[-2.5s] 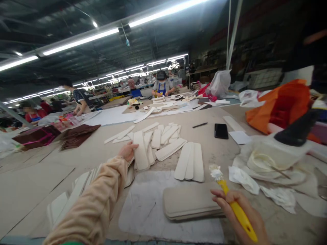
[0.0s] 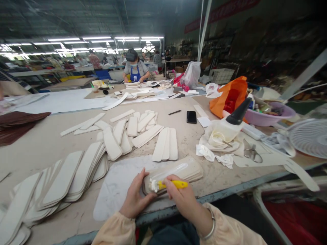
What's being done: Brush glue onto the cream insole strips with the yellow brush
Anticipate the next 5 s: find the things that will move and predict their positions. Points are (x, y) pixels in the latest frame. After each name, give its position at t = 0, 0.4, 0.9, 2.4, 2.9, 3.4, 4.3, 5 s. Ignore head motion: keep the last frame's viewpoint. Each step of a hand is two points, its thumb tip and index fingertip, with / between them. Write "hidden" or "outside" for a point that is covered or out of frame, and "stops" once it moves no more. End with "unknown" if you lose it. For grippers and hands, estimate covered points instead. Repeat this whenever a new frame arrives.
yellow glue brush: (170, 184) (201, 167) (180, 193) (177, 179) (167, 180) (168, 179) (179, 178) (189, 183)
right hand: (167, 181)/(164, 189) (199, 162)/(196, 167) (179, 190)/(176, 191) (175, 174)/(173, 182) (167, 174)/(166, 181) (168, 174)/(166, 181) (181, 173)/(179, 179) (186, 183)/(181, 183)

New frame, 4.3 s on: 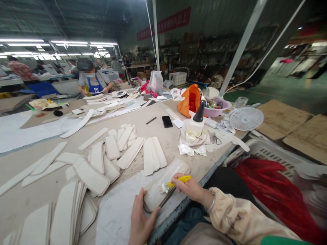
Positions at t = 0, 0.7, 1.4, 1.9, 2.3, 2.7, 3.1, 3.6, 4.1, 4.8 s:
yellow glue brush: (175, 182) (184, 183) (213, 158) (213, 158) (212, 159) (214, 157) (207, 169) (196, 141) (209, 135) (192, 156)
cream insole strip: (148, 157) (148, 157) (148, 157) (148, 157) (147, 154) (150, 157) (187, 203) (172, 168) (179, 142) (158, 149)
cream insole strip: hidden hidden hidden hidden hidden hidden (171, 175) (174, 179) (169, 172) (161, 183)
left hand: (156, 206)/(143, 189) (154, 206)/(143, 189) (148, 180)/(143, 176) (154, 166)/(149, 165) (152, 164)/(149, 166) (144, 164)/(146, 165) (169, 212)/(172, 220) (143, 179)/(143, 176) (147, 171)/(146, 174) (157, 201)/(152, 201)
right hand: (175, 177)/(175, 183) (182, 184)/(178, 185) (212, 154)/(207, 156) (213, 155)/(208, 157) (211, 156)/(206, 158) (212, 158)/(208, 156) (201, 174)/(205, 169) (189, 146)/(195, 142) (200, 134)/(208, 135) (186, 159)/(190, 156)

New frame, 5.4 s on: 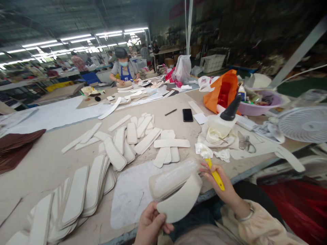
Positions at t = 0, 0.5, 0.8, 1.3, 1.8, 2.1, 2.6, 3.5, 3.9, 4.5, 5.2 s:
yellow glue brush: (214, 172) (215, 177) (214, 173) (214, 170) (202, 161) (200, 162) (201, 162) (201, 161) (202, 162) (203, 164) (206, 172)
cream insole strip: (181, 201) (180, 199) (179, 203) (179, 183) (176, 176) stops
left hand: (166, 211)/(164, 213) (163, 208)/(161, 210) (162, 211)/(161, 213) (159, 196)/(157, 205) (158, 188)/(156, 199) (157, 188)/(155, 199) (159, 188)/(155, 200) (160, 186)/(152, 182) (160, 185)/(153, 180) (160, 186)/(152, 181) (159, 186)/(152, 186)
right hand: (207, 175)/(211, 173) (207, 178)/(213, 177) (205, 175)/(211, 174) (203, 170)/(210, 170) (195, 160)/(199, 162) (193, 161)/(198, 163) (194, 161)/(198, 163) (195, 165)/(198, 162) (196, 168)/(199, 163) (195, 168)/(197, 165) (200, 178)/(201, 173)

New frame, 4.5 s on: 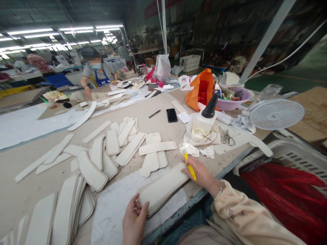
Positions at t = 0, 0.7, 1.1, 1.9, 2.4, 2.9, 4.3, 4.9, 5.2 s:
yellow glue brush: (190, 167) (193, 174) (189, 176) (183, 193) (186, 195) (182, 194) (171, 191) (174, 193) (182, 190)
cream insole strip: (163, 185) (164, 184) (165, 190) (165, 212) (141, 201) (139, 202) (138, 201) (147, 207) (141, 198)
beige insole backing piece: (162, 186) (164, 186) (164, 195) (163, 223) (138, 209) (136, 209) (133, 211) (143, 216) (137, 205)
left hand: (147, 201)/(139, 195) (146, 202)/(139, 202) (147, 198)/(144, 197) (147, 191)/(145, 180) (115, 188)/(110, 180) (113, 190)/(109, 183) (116, 186)/(112, 178) (123, 183)/(119, 180) (115, 187)/(110, 184)
right hand: (182, 172)/(184, 169) (188, 181)/(189, 176) (182, 186)/(187, 182) (170, 201)/(179, 195) (175, 204)/(184, 196) (171, 206)/(179, 197) (160, 204)/(169, 192) (163, 210)/(172, 196) (174, 199)/(179, 191)

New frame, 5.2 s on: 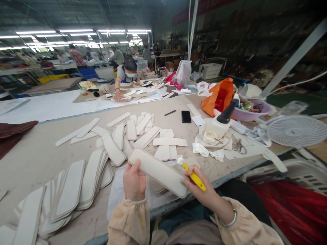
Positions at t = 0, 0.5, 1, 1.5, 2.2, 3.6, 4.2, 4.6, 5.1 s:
yellow glue brush: (192, 175) (186, 166) (173, 177) (192, 167) (188, 182) (192, 178) (212, 168) (179, 175) (191, 166)
cream insole strip: (158, 173) (164, 178) (162, 178) (167, 176) (165, 184) (128, 159) (112, 146) stops
beige insole backing piece: (158, 174) (164, 178) (162, 178) (167, 177) (165, 185) (128, 160) (112, 147) stops
left hand: (140, 160)/(136, 156) (151, 181)/(147, 179) (151, 183)/(148, 180) (150, 182)/(150, 181) (143, 168)/(144, 164) (119, 147)/(119, 146) (161, 190)/(155, 171) (161, 191)/(154, 174) (160, 190)/(156, 174)
right hand: (185, 180)/(190, 176) (179, 171)/(180, 170) (169, 192)/(170, 181) (186, 174)/(189, 172) (178, 184)/(186, 183) (190, 185)/(193, 184) (211, 165)/(207, 166) (179, 171)/(177, 177) (189, 162)/(189, 168)

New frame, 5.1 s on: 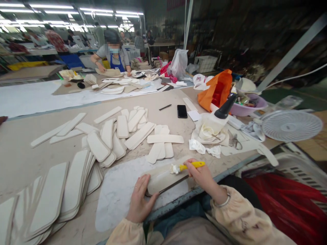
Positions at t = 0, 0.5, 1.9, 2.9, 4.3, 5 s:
yellow glue brush: (188, 166) (179, 186) (221, 135) (171, 182) (183, 167) (174, 179)
right hand: (186, 162)/(186, 168) (176, 188)/(176, 190) (216, 133)/(214, 134) (169, 178)/(168, 183) (181, 162)/(180, 167) (173, 173)/(172, 179)

